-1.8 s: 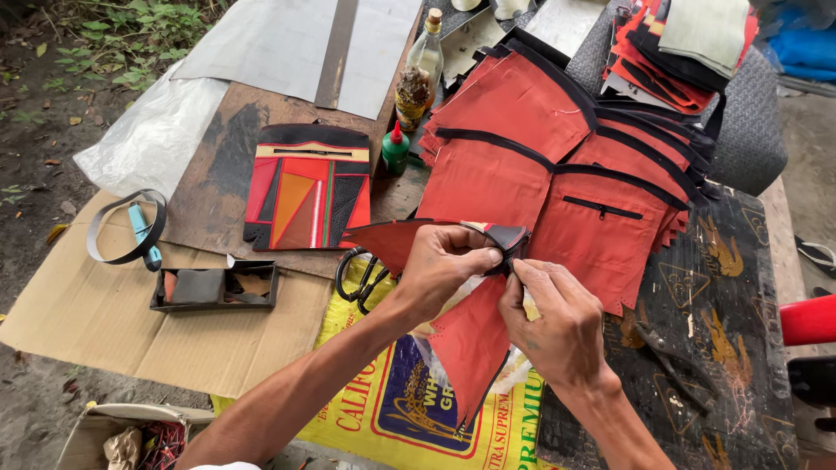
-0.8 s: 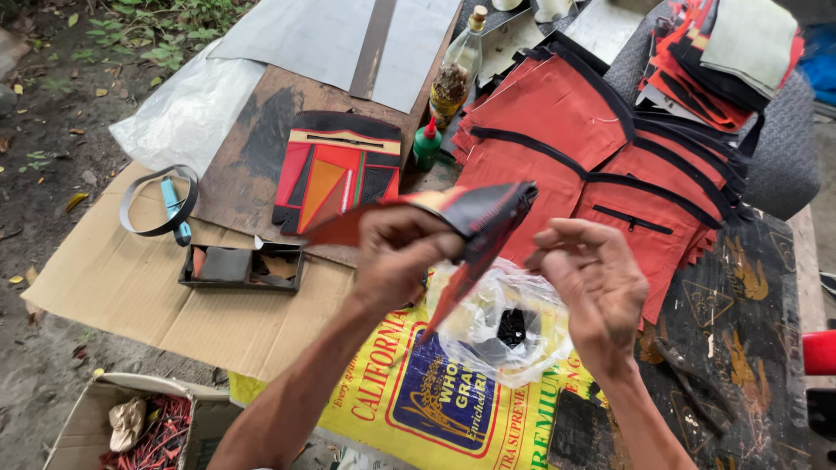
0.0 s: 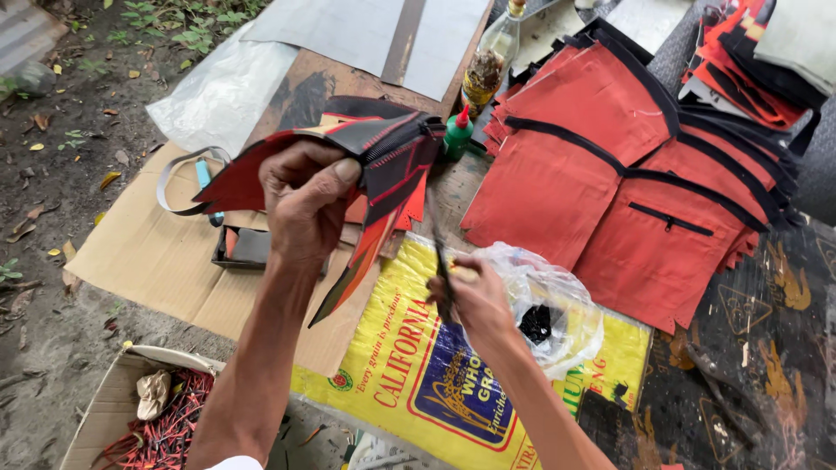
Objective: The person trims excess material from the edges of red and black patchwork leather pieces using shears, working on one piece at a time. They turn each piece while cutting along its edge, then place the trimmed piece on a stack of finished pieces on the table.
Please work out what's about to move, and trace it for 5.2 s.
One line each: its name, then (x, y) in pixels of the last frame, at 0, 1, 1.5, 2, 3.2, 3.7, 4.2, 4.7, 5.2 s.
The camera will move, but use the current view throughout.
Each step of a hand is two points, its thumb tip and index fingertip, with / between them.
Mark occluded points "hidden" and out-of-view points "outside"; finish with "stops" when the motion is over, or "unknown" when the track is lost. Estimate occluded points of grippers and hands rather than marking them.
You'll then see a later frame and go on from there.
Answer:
patchwork leather piece with tan zipper strip: (353, 176) (474, 243) (471, 240) (466, 241) (467, 241) (476, 249) (485, 254) (493, 274) (506, 291)
large black-handled shears: (441, 268) (581, 335) (583, 334) (630, 335) (660, 375) stops
left hand: (340, 169)/(339, 165) (510, 277)/(510, 278) (508, 276)/(511, 276) (500, 269)/(502, 266) (535, 241)/(523, 234) (546, 256)/(547, 244) (554, 271)/(566, 260) (547, 285)/(576, 269) (529, 279)/(548, 262)
right hand: (444, 273)/(455, 261) (587, 383)/(596, 348) (584, 359)/(606, 353) (613, 348)/(640, 360) (554, 258)/(554, 220) (552, 267)/(561, 237) (563, 268)/(567, 245) (573, 271)/(573, 249) (577, 255)/(584, 246)

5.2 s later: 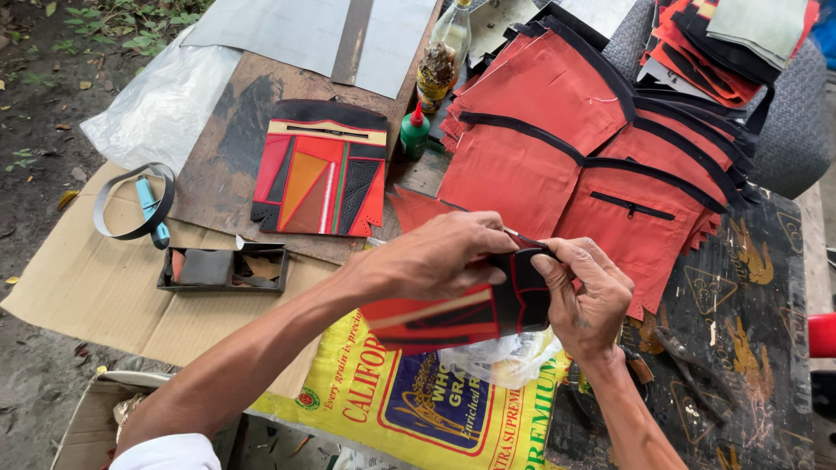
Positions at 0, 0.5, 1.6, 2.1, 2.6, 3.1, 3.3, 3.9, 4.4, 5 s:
patchwork leather piece with tan zipper strip: (470, 294) (493, 292) (495, 289) (498, 291) (498, 295) (497, 304) (500, 304) (497, 299) (476, 281) (459, 266)
left hand: (492, 279)/(510, 261) (515, 294)/(513, 284) (497, 264)/(503, 254) (498, 263)/(503, 257) (504, 267)/(500, 259) (526, 289)/(525, 271) (532, 287)/(526, 273) (504, 262)/(519, 254) (524, 265)/(507, 237) (489, 222)/(457, 199)
right hand: (538, 252)/(544, 242) (547, 269)/(554, 255) (564, 268)/(565, 257) (563, 274)/(564, 267) (563, 274)/(564, 268) (557, 276)/(559, 271) (555, 278)/(554, 274) (538, 267)/(539, 260) (524, 288)/(527, 256) (524, 291)/(527, 263)

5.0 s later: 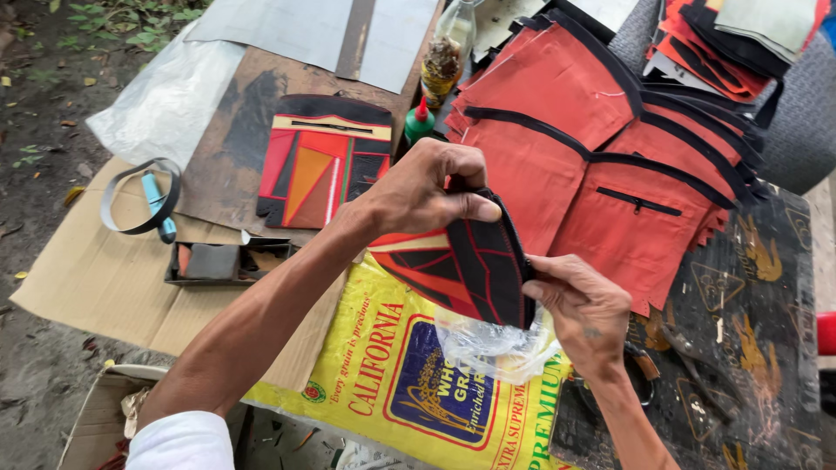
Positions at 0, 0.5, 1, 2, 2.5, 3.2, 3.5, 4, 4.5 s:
patchwork leather piece with tan zipper strip: (464, 261) (460, 272) (379, 82) (360, 142) (334, 172) (327, 161) stops
left hand: (494, 217)/(463, 194) (489, 235)/(484, 214) (382, 30)/(347, 42) (295, 118)/(310, 126) (296, 160)/(295, 134) (278, 136)/(256, 116) (449, 184)/(440, 160) (482, 152)/(469, 142) (490, 117)/(501, 99)
right hand: (529, 286)/(532, 258) (531, 249)/(529, 251) (484, 252)/(512, 198) (426, 154)/(433, 129) (420, 178)/(428, 157) (454, 235)/(452, 221) (629, 237)/(646, 226) (591, 299)/(606, 270) (647, 261)/(691, 228)

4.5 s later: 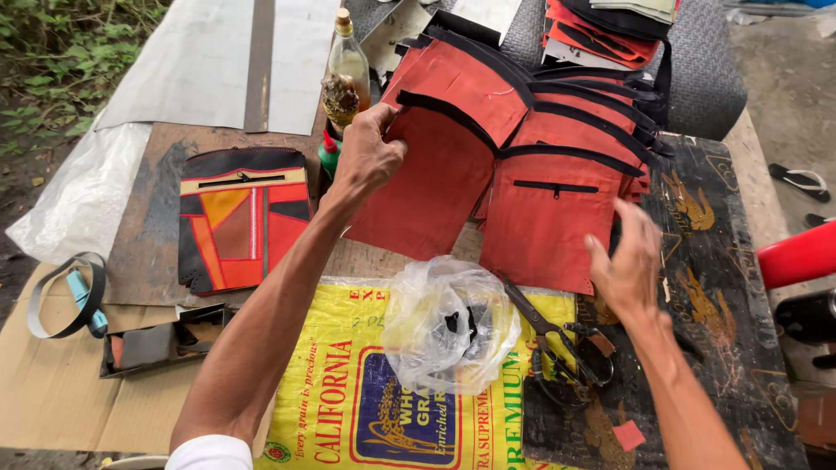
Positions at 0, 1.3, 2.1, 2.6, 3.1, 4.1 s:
large black-handled shears: (549, 336) (569, 352) (598, 465) (472, 437) (441, 441) (427, 425)
patchwork leather piece with white zipper strip and red lining: (486, 202) (469, 278) (477, 269) stops
left hand: (398, 139)/(405, 119) (393, 342)/(399, 325) (395, 302)/(415, 277) (373, 348)/(411, 326) (382, 342)/(384, 338) (378, 349)/(378, 345)
right hand: (588, 238)/(617, 198) (583, 377)/(592, 343) (645, 463)/(626, 434) outside (457, 466)/outside (434, 447)/(425, 465)

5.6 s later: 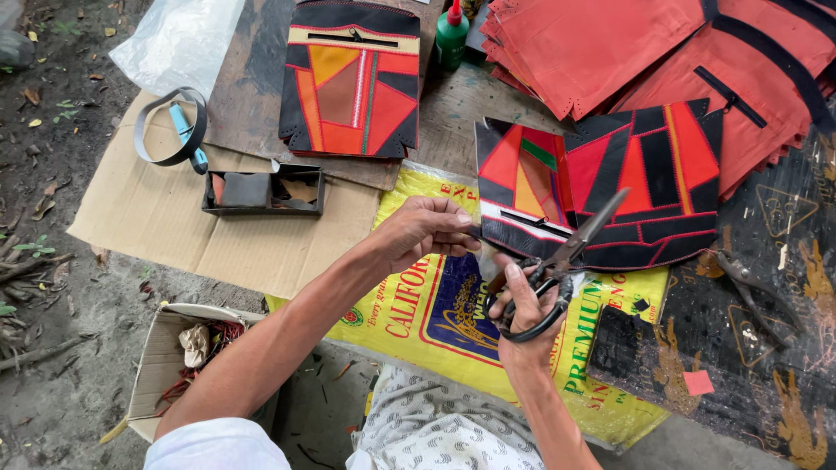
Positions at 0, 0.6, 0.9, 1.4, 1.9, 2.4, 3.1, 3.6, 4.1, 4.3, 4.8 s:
large black-handled shears: (559, 265) (586, 249) (573, 264) (556, 242) (574, 215) (585, 204) (590, 196) (585, 198) (594, 195) (587, 194) (581, 194)
left hand: (463, 216)/(465, 220) (444, 226)/(445, 196) (484, 201)/(472, 204) (506, 193)/(497, 205) (507, 180)/(501, 205) (514, 186)/(515, 205) (516, 207)/(529, 192) (504, 227)/(499, 216) (503, 213)/(522, 196) (513, 217)/(525, 199) (501, 202)/(499, 194)
right hand: (514, 267)/(526, 269) (544, 254)/(548, 255) (521, 275)/(535, 275) (514, 258)/(553, 240) (523, 239)/(566, 220) (542, 215)/(578, 209) (543, 213)/(578, 204) (539, 216)/(571, 206) (544, 215)/(577, 204) (539, 215)/(571, 206) (536, 215)/(568, 206)

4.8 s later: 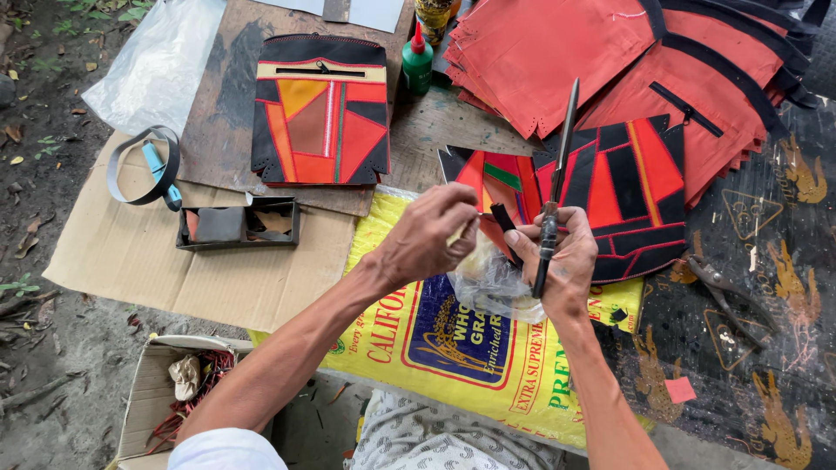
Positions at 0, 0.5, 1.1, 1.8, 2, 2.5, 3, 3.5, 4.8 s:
large black-handled shears: (553, 209) (561, 204) (611, 240) (526, 304) (525, 301) (522, 300) (525, 294) (521, 290) (528, 295)
left hand: (474, 222)/(471, 214) (484, 221)/(502, 207) (484, 211)/(493, 195) (495, 210)/(506, 194) (495, 209)/(506, 194) (493, 208)/(501, 196) (499, 209)/(502, 186) stops
right hand: (511, 232)/(542, 221) (516, 235)/(548, 221) (586, 251)/(584, 274) (515, 337)/(516, 344) (514, 335)/(513, 332) (506, 326)/(510, 324) (515, 326)/(513, 326) (506, 320)/(512, 318) (514, 325)/(516, 323)

